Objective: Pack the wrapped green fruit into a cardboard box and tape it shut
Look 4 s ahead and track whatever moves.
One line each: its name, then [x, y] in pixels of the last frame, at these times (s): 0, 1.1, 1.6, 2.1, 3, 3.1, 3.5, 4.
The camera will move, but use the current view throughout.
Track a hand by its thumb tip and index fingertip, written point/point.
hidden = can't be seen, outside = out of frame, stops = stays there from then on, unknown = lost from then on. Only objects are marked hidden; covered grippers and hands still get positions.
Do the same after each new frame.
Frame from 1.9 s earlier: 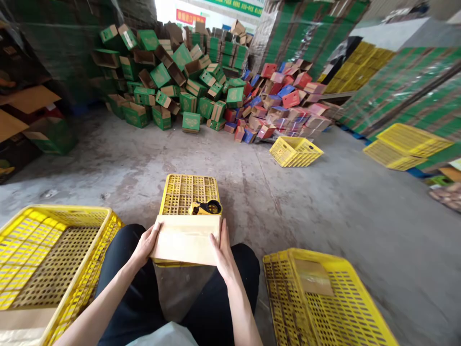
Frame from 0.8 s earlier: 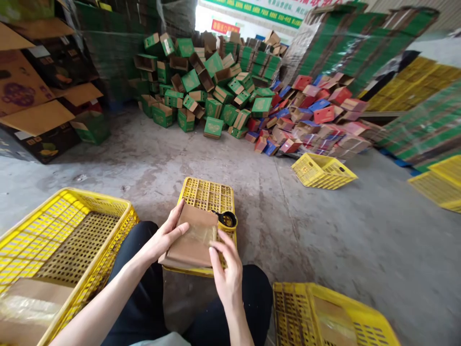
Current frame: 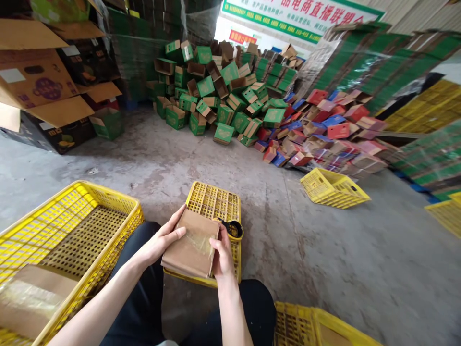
right hand: [212, 239]/[215, 223] [209, 252]/[215, 219] [200, 245]/[218, 216] [189, 235]/[204, 209] [191, 221]/[196, 212] [187, 218]/[193, 210] [182, 217]/[191, 206] [203, 240]/[219, 218]

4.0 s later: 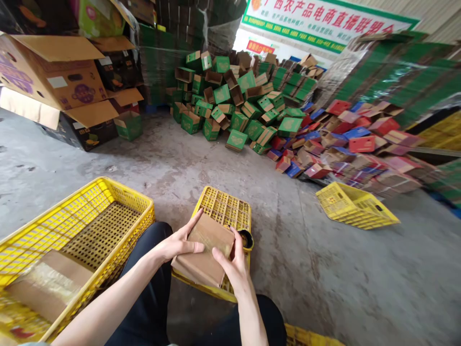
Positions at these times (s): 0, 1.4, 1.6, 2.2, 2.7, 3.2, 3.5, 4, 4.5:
small taped brown cardboard box: [205, 250] [205, 252] [202, 253] [179, 247] [220, 265] stops
left hand: [204, 246]/[199, 209] [203, 244]/[201, 210] [198, 244]/[197, 210] [156, 227]/[162, 209] [193, 239]/[197, 235] [195, 259]/[192, 235] [195, 259]/[192, 235] [195, 259]/[192, 235] [197, 261]/[198, 239]
right hand: [216, 248]/[232, 227] [227, 261]/[227, 240] unknown

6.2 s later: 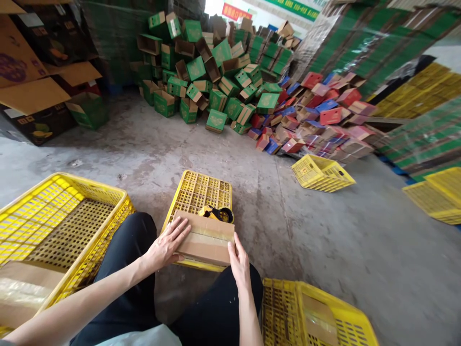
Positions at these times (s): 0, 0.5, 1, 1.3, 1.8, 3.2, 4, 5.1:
left hand: [183, 254]/[191, 226] [181, 256]/[189, 228] [181, 257]/[189, 228] [179, 257]/[189, 227] [182, 259]/[190, 227] [182, 258]/[190, 227] [180, 259]/[189, 228] [178, 254]/[181, 227]

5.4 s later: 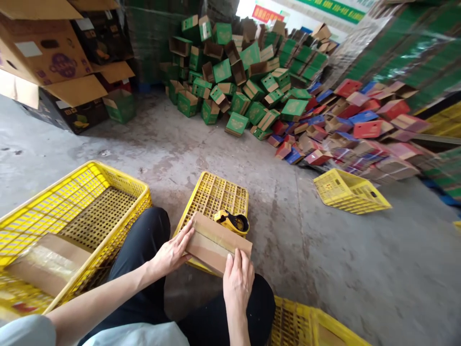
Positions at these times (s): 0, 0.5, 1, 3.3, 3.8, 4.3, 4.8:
small taped brown cardboard box: [218, 246] [218, 250] [215, 251] [211, 254] [217, 256] [220, 254] [220, 252]
left hand: [188, 252]/[194, 228] [186, 251]/[191, 228] [188, 235]/[186, 217] [193, 231]/[189, 223] [192, 227]/[191, 223] [193, 223]/[194, 219] [192, 220]/[195, 217]
right hand: [228, 255]/[234, 247] [188, 235]/[189, 222] [208, 263]/[214, 246] [248, 279]/[235, 261] [247, 276]/[244, 261] [209, 262]/[226, 245] [192, 250]/[197, 231]

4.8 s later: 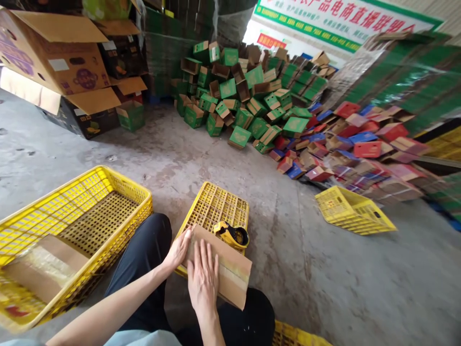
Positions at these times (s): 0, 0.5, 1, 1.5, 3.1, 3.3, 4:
small taped brown cardboard box: [218, 265] [215, 266] [226, 274] [220, 276] [219, 268] [220, 269] [221, 265]
left hand: [191, 230]/[194, 227] [195, 231]/[193, 228] [199, 242]/[197, 239] [209, 262]/[215, 240] [213, 253]/[217, 232] [213, 254]/[218, 232] [209, 304]/[227, 261]
right hand: [190, 261]/[195, 242] [245, 280]/[248, 272] [211, 285]/[237, 258] [192, 279]/[206, 255] unknown

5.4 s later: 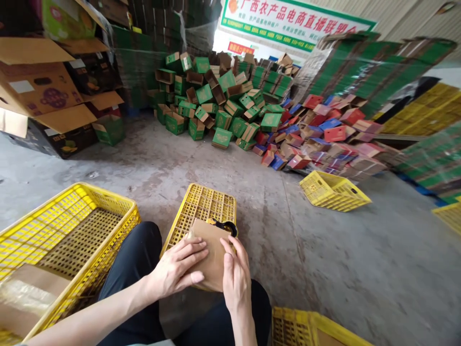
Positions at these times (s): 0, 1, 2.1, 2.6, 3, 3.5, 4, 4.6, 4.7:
small taped brown cardboard box: [207, 255] [203, 255] [174, 243] [180, 244] [196, 256] stops
left hand: [202, 280]/[210, 251] [192, 267]/[202, 245] [150, 234]/[157, 223] [156, 239]/[157, 217] [161, 239]/[168, 230] [167, 246]/[169, 230] [189, 271]/[190, 243] [183, 280]/[189, 258] [182, 280]/[188, 262]
right hand: [228, 255]/[222, 239] [206, 260]/[209, 239] [198, 255]/[205, 248] [208, 258]/[214, 247] [220, 268]/[226, 257] [201, 266]/[212, 250] [184, 275]/[194, 252] [190, 278]/[187, 267] [192, 271]/[187, 267]

